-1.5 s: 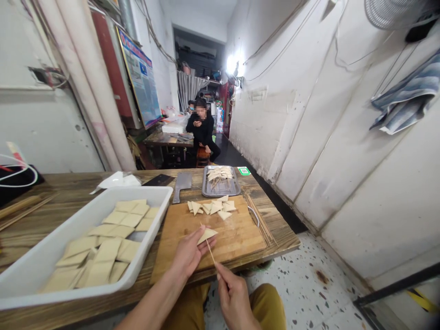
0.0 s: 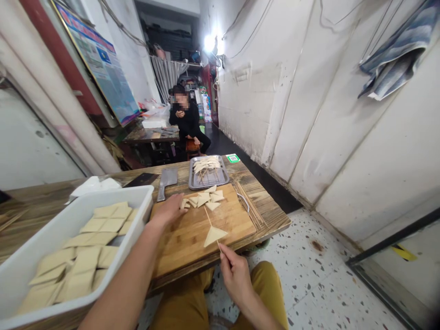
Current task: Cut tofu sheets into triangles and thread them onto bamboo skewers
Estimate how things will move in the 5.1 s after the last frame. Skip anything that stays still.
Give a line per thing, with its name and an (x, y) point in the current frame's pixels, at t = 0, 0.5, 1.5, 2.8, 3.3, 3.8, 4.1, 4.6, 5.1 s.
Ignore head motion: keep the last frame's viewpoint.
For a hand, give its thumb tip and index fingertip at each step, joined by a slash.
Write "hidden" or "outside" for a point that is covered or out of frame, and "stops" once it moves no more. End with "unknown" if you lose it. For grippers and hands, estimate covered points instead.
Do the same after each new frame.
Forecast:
bamboo skewer: (212, 229) (211, 230) (202, 234) (196, 245) (197, 243) (199, 243) (198, 243) (199, 242) (200, 240)
tofu triangle: (214, 236) (213, 237) (205, 243) (200, 253) (201, 252) (202, 250) (201, 251) (202, 250) (203, 247)
tofu triangle: (184, 204) (184, 209) (182, 222) (187, 217) (189, 217) (191, 218) (192, 219) (195, 221) (197, 222)
left hand: (186, 210)/(188, 197) (181, 207)/(183, 203) (193, 220)/(189, 221) (184, 216)/(182, 215) (186, 215)/(186, 214) (189, 216)/(188, 215) (190, 217)/(190, 215) (192, 219)/(192, 217) (193, 221)/(194, 219)
right hand: (223, 255)/(215, 246) (221, 258)/(214, 247) (215, 264)/(207, 252) (212, 276)/(202, 263) (212, 274)/(203, 261) (212, 272)/(204, 262) (210, 275)/(202, 262) (210, 275)/(202, 259) (212, 273)/(204, 256)

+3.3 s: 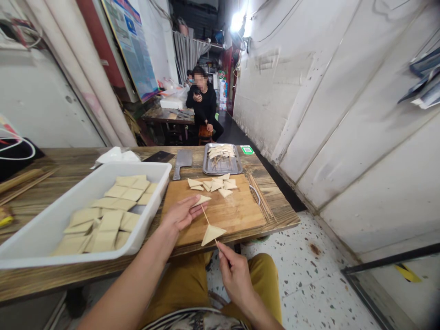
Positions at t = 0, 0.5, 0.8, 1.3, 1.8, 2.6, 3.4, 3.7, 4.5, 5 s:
bamboo skewer: (209, 225) (211, 226) (210, 225) (212, 224) (213, 223) (214, 217) (214, 219) (213, 224) (216, 223) (215, 219)
tofu triangle: (212, 234) (213, 233) (213, 233) (213, 233) (214, 230) (215, 224) (216, 228) (216, 233) (218, 232) (218, 229)
tofu triangle: (203, 200) (205, 201) (206, 202) (209, 205) (211, 206) (211, 207) (214, 208) (209, 204) (213, 204) (213, 206)
left hand: (200, 198)/(200, 196) (203, 199)/(202, 198) (205, 200)/(204, 198) (206, 202)/(206, 201) (207, 204)/(208, 203) (209, 203)/(210, 203) (213, 206)/(213, 206) (207, 203)/(207, 202) (212, 203)/(209, 204) (210, 203)/(213, 202)
right hand: (221, 256)/(213, 243) (222, 254)/(214, 243) (220, 257)/(213, 243) (220, 256)/(213, 240) (221, 255)/(215, 239) (223, 248)/(216, 234) (224, 251)/(217, 237) (224, 258)/(217, 242) (226, 256)/(218, 239) (225, 253)/(218, 236)

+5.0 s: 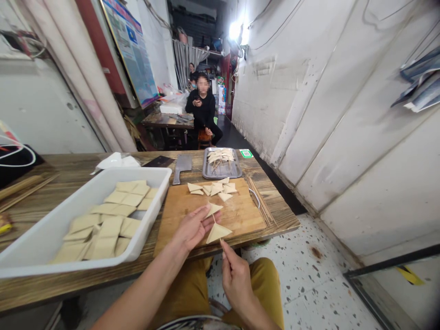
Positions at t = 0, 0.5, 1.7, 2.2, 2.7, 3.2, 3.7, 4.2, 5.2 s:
bamboo skewer: (215, 224) (217, 222) (224, 218) (217, 221) (214, 223) (208, 229) (211, 228) stops
tofu triangle: (218, 233) (219, 231) (225, 227) (219, 230) (216, 232) (211, 239) (214, 237) stops
tofu triangle: (213, 210) (217, 215) (222, 212) (215, 215) (211, 217) (206, 224) (208, 222) stops
tofu triangle: hidden hidden (191, 191) (197, 194) (202, 207) (200, 203) (204, 204) stops
left hand: (210, 208)/(213, 206) (213, 211)/(216, 208) (192, 193)/(192, 189) (194, 198)/(196, 194) (198, 204)/(200, 198) (192, 203)/(196, 195) (199, 204)/(200, 196) (199, 204)/(199, 199) (201, 205)/(201, 200)
right hand: (226, 257)/(219, 241) (226, 257)/(219, 241) (231, 249)/(226, 238) (226, 252)/(219, 242) (224, 257)/(217, 243) (220, 261)/(213, 250) (222, 260)/(214, 248) stops

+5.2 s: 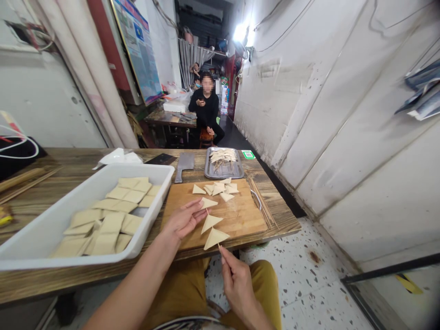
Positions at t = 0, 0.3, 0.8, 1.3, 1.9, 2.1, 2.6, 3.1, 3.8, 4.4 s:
bamboo skewer: (213, 228) (214, 227) (218, 220) (221, 220) (221, 220) (222, 219) (215, 224) stops
tofu triangle: (216, 237) (216, 237) (219, 228) (224, 226) (225, 229) (224, 229) (218, 233) stops
tofu triangle: (211, 222) (212, 220) (216, 213) (219, 211) (220, 212) (219, 211) (215, 216) (211, 223) stops
tofu triangle: (208, 204) (210, 204) (211, 198) (216, 197) (217, 198) (216, 197) (209, 201) (206, 204) (209, 209) (211, 210)
left hand: (203, 204)/(203, 200) (206, 206)/(206, 202) (213, 204)/(217, 203) (222, 220)/(224, 218) (226, 223)/(226, 223) (223, 219)/(225, 221) (214, 212)/(216, 211) (202, 200)/(206, 198) (205, 206)/(209, 204) (208, 207)/(213, 205)
right hand: (224, 262)/(217, 247) (225, 260)/(217, 246) (227, 251)/(220, 238) (228, 248)/(221, 238) (227, 249)/(220, 237) (228, 249)/(221, 237) (224, 254)/(216, 243) (223, 258)/(215, 246) (225, 259)/(216, 247) (224, 254)/(216, 243)

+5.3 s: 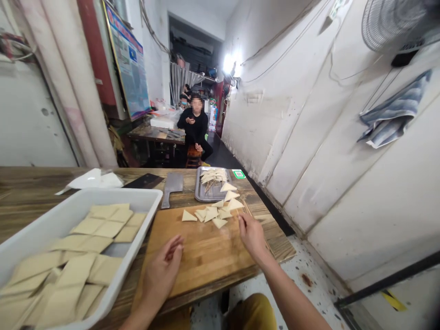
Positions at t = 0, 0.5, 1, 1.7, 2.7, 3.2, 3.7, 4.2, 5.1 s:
bamboo skewer: (234, 204) (215, 175) hidden hidden hidden hidden hidden hidden hidden
tofu triangle: (234, 205) (216, 175) hidden hidden hidden hidden hidden hidden hidden
tofu triangle: (231, 195) (212, 172) hidden hidden hidden hidden hidden hidden hidden
tofu triangle: (228, 187) (210, 168) hidden hidden hidden hidden hidden hidden hidden
bamboo skewer: hidden hidden hidden (258, 230) (238, 243) (206, 263) (203, 269) stops
tofu triangle: (188, 216) (188, 216) (188, 216) (188, 216) (190, 223) (193, 232) (191, 235) (192, 236) (197, 240)
right hand: (241, 218)/(236, 218) (219, 179)/(222, 177) (231, 182)/(234, 179) (258, 230)/(261, 226) (251, 254)/(249, 259) (221, 299)/(214, 298) (219, 308)/(209, 294) (218, 309)/(208, 294) (214, 299)/(206, 283)

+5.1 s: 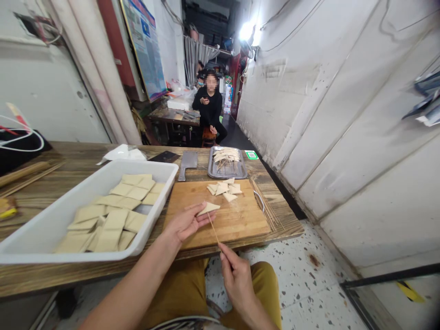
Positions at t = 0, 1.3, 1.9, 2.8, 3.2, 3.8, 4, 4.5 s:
bamboo skewer: (214, 231) (216, 229) (222, 219) (237, 218) (230, 221) (222, 227) stops
tofu triangle: (208, 208) (215, 214) (225, 224) (241, 231) (234, 232) (227, 239) stops
tofu triangle: hidden (212, 190) (212, 190) (223, 190) (217, 194) (213, 201) (213, 202) (216, 204)
left hand: (207, 205)/(207, 204) (211, 211)/(215, 209) (224, 220)/(225, 221) (224, 194)/(222, 192) (215, 194)/(217, 194) (208, 200)/(212, 198) (209, 201)/(213, 199) (214, 200)/(214, 202)
right hand: (222, 257)/(215, 243) (222, 256)/(215, 243) (227, 243)/(220, 239) (244, 243)/(235, 244) (238, 247)/(229, 245) (232, 256)/(222, 245) stops

